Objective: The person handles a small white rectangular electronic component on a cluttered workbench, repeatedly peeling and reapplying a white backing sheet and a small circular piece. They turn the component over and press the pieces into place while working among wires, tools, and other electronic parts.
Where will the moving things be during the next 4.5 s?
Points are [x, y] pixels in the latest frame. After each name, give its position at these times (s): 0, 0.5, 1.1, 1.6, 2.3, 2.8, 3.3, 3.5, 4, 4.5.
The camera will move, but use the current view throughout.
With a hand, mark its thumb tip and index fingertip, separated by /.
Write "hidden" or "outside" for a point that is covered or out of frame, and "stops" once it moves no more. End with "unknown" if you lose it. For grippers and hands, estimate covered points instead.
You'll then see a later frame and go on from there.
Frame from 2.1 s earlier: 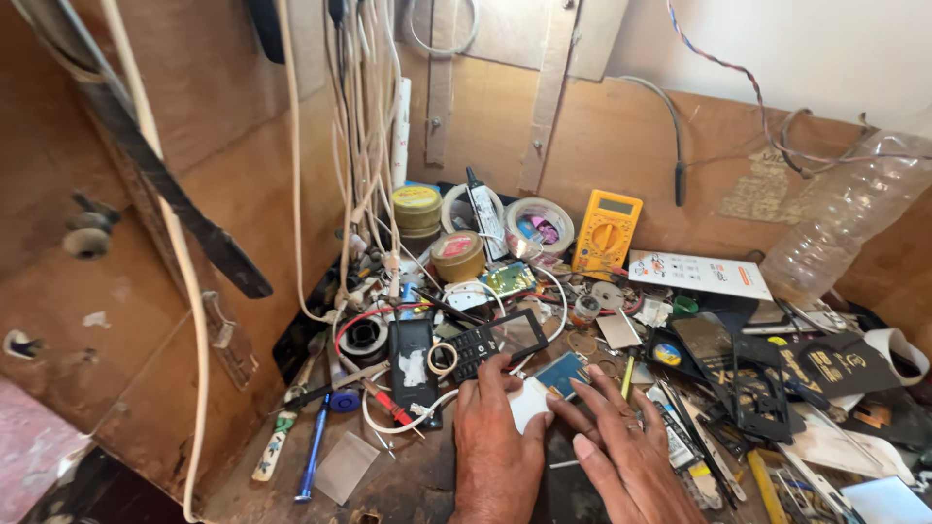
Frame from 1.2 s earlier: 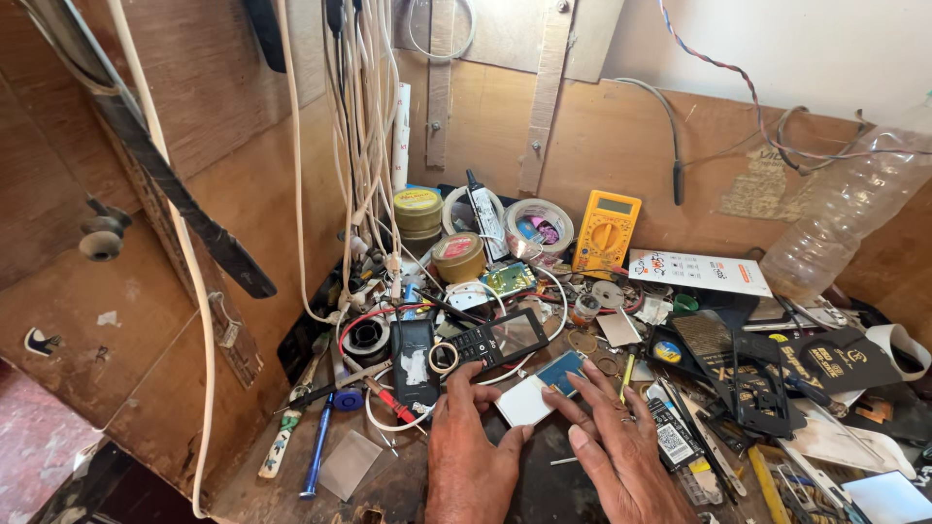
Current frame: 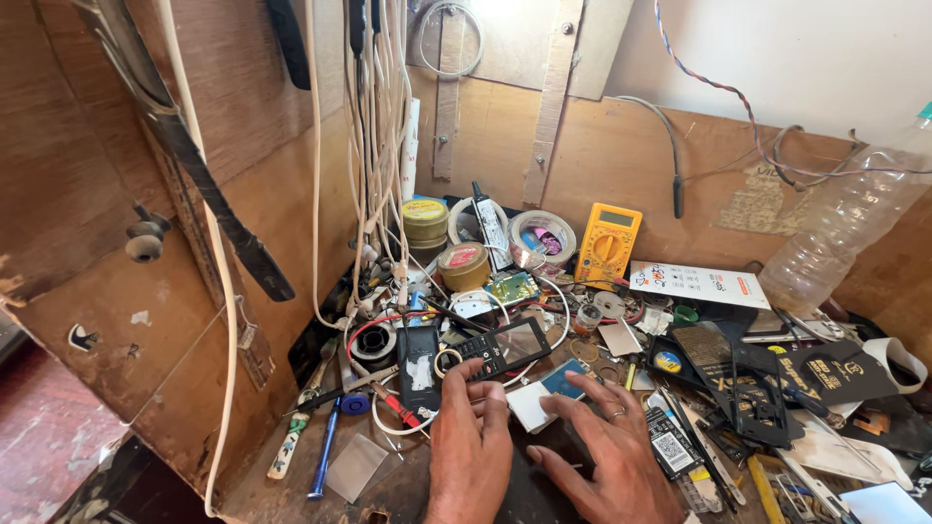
left hand: [499, 390]/[480, 361] [503, 380]/[492, 366] [521, 389]/[513, 386] [520, 387]/[518, 387] [535, 368]/[538, 347] [556, 360]/[560, 354] [562, 357]/[560, 353] [562, 358]/[559, 347] [565, 423]/[533, 361] [559, 427]/[531, 358]
right hand: [538, 455]/[552, 399] [538, 426]/[545, 407] [537, 428]/[546, 413] [541, 425]/[547, 412] [575, 386]/[583, 373] [581, 382]/[588, 370] [586, 373]/[592, 368] [587, 370]/[593, 366] [599, 374]/[604, 374] [595, 380]/[610, 382]

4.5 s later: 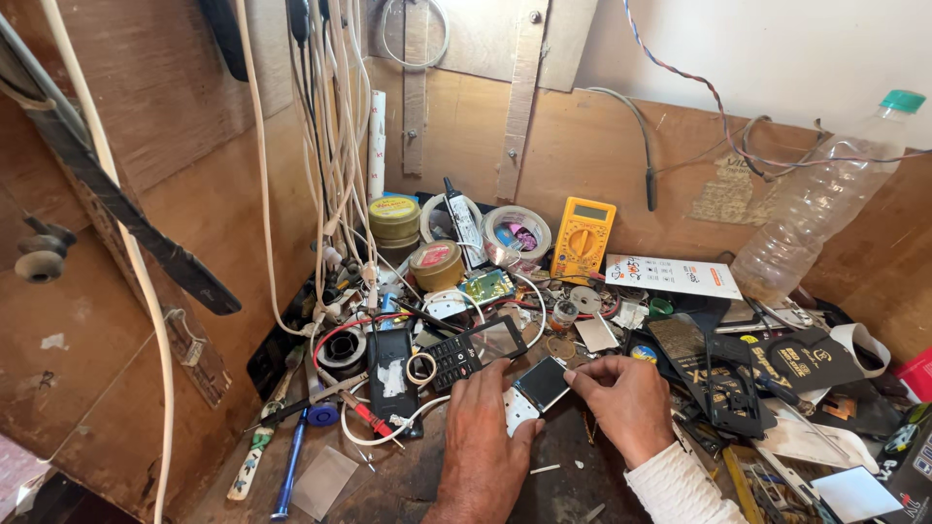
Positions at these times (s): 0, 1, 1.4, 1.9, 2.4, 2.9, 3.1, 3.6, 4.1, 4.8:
phone circuit board with white-backed flip-over LCD: [530, 396] [545, 383] [545, 383] [543, 384] [543, 383] [543, 383] [543, 384] [543, 385] [544, 384] [540, 375]
left hand: [535, 428]/[505, 358] [555, 404]/[523, 338] [554, 401]/[521, 345] [553, 404]/[518, 347] [553, 402]/[517, 349] [554, 402]/[517, 349] [555, 402]/[519, 350] [553, 403]/[514, 345] [555, 401]/[514, 345] [557, 396]/[520, 338]
right hand: [571, 376]/[586, 378] [569, 376]/[583, 377] [587, 377]/[591, 373] [582, 387]/[582, 375] [584, 388]/[583, 381] [584, 394]/[581, 387] [584, 394]/[581, 388] [584, 388]/[584, 375] [582, 385]/[579, 373] [561, 368]/[570, 367]

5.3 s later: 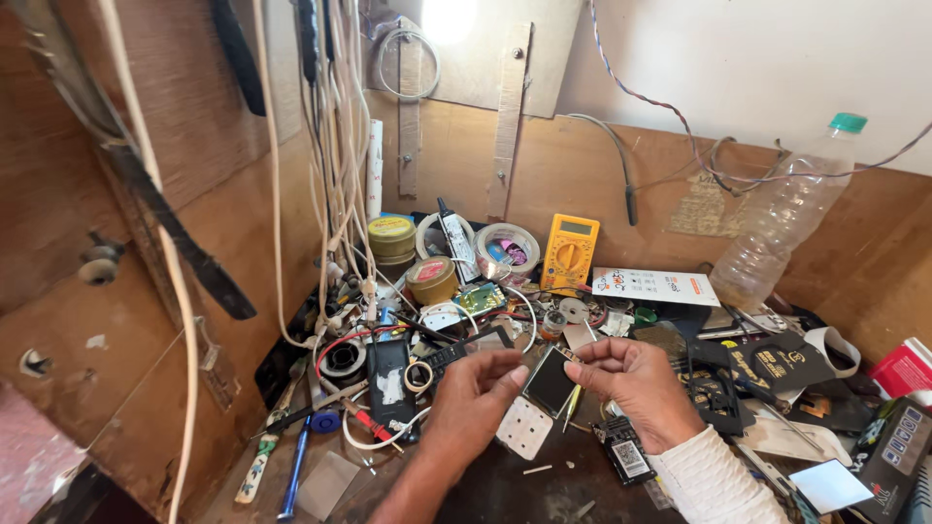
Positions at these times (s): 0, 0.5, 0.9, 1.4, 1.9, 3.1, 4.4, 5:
phone circuit board with white-backed flip-over LCD: [539, 403] [541, 406] [545, 380] [545, 383] [547, 386] [551, 385] stops
left hand: [528, 375]/[523, 359] [536, 381]/[544, 374] [537, 362]/[537, 362] [538, 368]/[537, 340] [540, 365]/[540, 337] [541, 366]/[542, 340] [544, 369]/[532, 325] [545, 371]/[533, 321]
right hand: [572, 373]/[574, 362] [573, 362]/[572, 349] [556, 367]/[563, 349] [553, 372]/[564, 346] [555, 372]/[563, 345] [574, 365]/[568, 360] [566, 370]/[569, 345] [567, 371]/[570, 345]

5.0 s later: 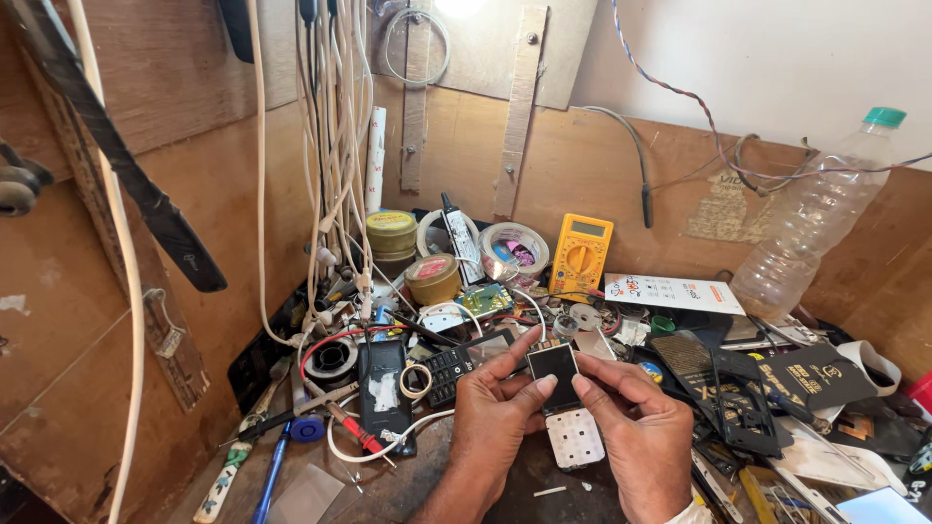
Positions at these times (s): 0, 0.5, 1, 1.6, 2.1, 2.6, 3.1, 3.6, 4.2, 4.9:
phone circuit board with white-backed flip-over LCD: [565, 405] [566, 406] [564, 408] [565, 408] [564, 409] [560, 407] [560, 407] [556, 404] [533, 402] [543, 398]
left hand: [553, 384]/[540, 330] [553, 384]/[540, 330] [552, 385]/[539, 330] [553, 388]/[541, 332] [554, 389]/[542, 331] [549, 385]/[536, 333] [550, 385]/[540, 335] [538, 377]/[529, 347] [523, 382]/[532, 368] [543, 425]/[533, 376]
right hand: [577, 384]/[580, 356] [578, 386]/[581, 358] [575, 387]/[574, 359] [575, 390]/[575, 357] [575, 392]/[574, 359] [574, 388]/[574, 366] [572, 391]/[573, 370] [591, 376]/[579, 365] [604, 371]/[596, 366] [593, 374]/[589, 369]

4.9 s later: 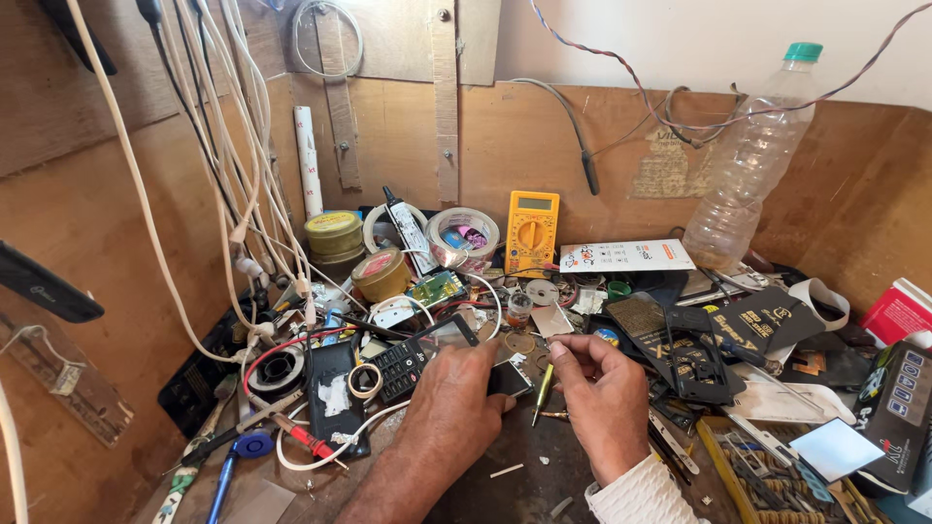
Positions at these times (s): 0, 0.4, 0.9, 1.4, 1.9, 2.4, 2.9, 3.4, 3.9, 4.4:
phone circuit board with white-backed flip-over LCD: [505, 380] [495, 376] [488, 381] [479, 391] [476, 393] [481, 391] stops
left hand: [508, 406]/[493, 359] [504, 396]/[482, 326] [494, 393]/[468, 321] [474, 401]/[454, 326] [460, 410]/[439, 335] [467, 401]/[443, 341] [471, 402]/[450, 341] [472, 402]/[450, 345] [468, 403]/[446, 348] [466, 407]/[445, 353]
right hand: [555, 348]/[552, 345] [547, 355]/[542, 351] [539, 361]/[534, 355] [534, 363]/[531, 359] [530, 371]/[531, 366] [533, 370]/[536, 368] [536, 365]/[545, 366] [530, 362]/[542, 369] [538, 363]/[558, 370] [532, 368]/[551, 375]

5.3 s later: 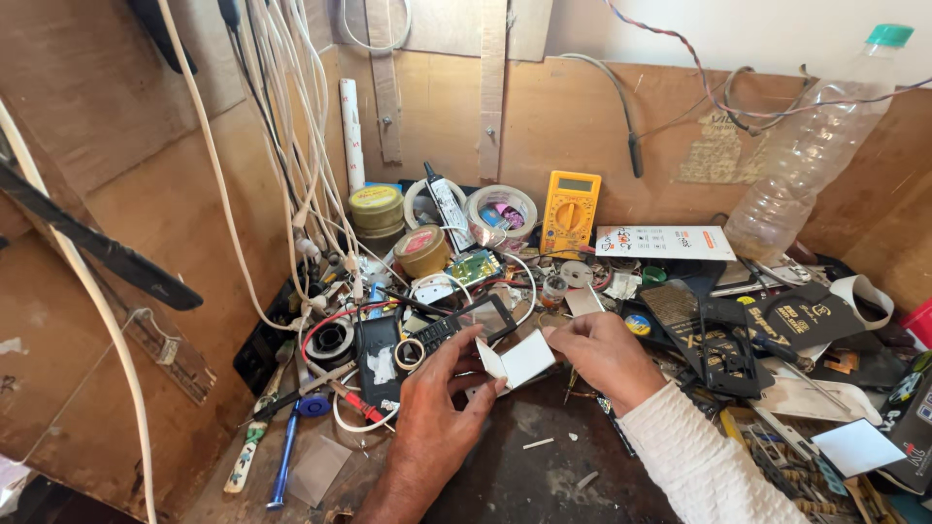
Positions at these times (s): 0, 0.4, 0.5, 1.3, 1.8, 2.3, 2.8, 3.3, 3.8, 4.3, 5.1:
phone circuit board with white-backed flip-over LCD: [511, 365] [502, 368] [499, 370] [483, 365] [480, 366] [478, 367] [476, 366] [470, 372] [498, 371] [493, 370] [509, 368]
left hand: [498, 383]/[479, 329] [499, 385]/[478, 327] [499, 385]/[477, 328] [492, 385]/[474, 329] [486, 388]/[470, 333] [488, 389]/[472, 333] [486, 395]/[464, 331] [460, 366]/[461, 351] [467, 374]/[464, 353] [467, 376]/[466, 354] [469, 368]/[471, 357]
right hand: [547, 331]/[551, 351] [555, 319]/[525, 340] [554, 320]/[520, 341] [508, 374]/[494, 356] [490, 385]/[491, 360] [489, 379]/[492, 360] [483, 373]/[492, 354] [481, 377]/[492, 358] [537, 373]/[533, 352] [516, 399]/[511, 366] [632, 354]/[629, 339]

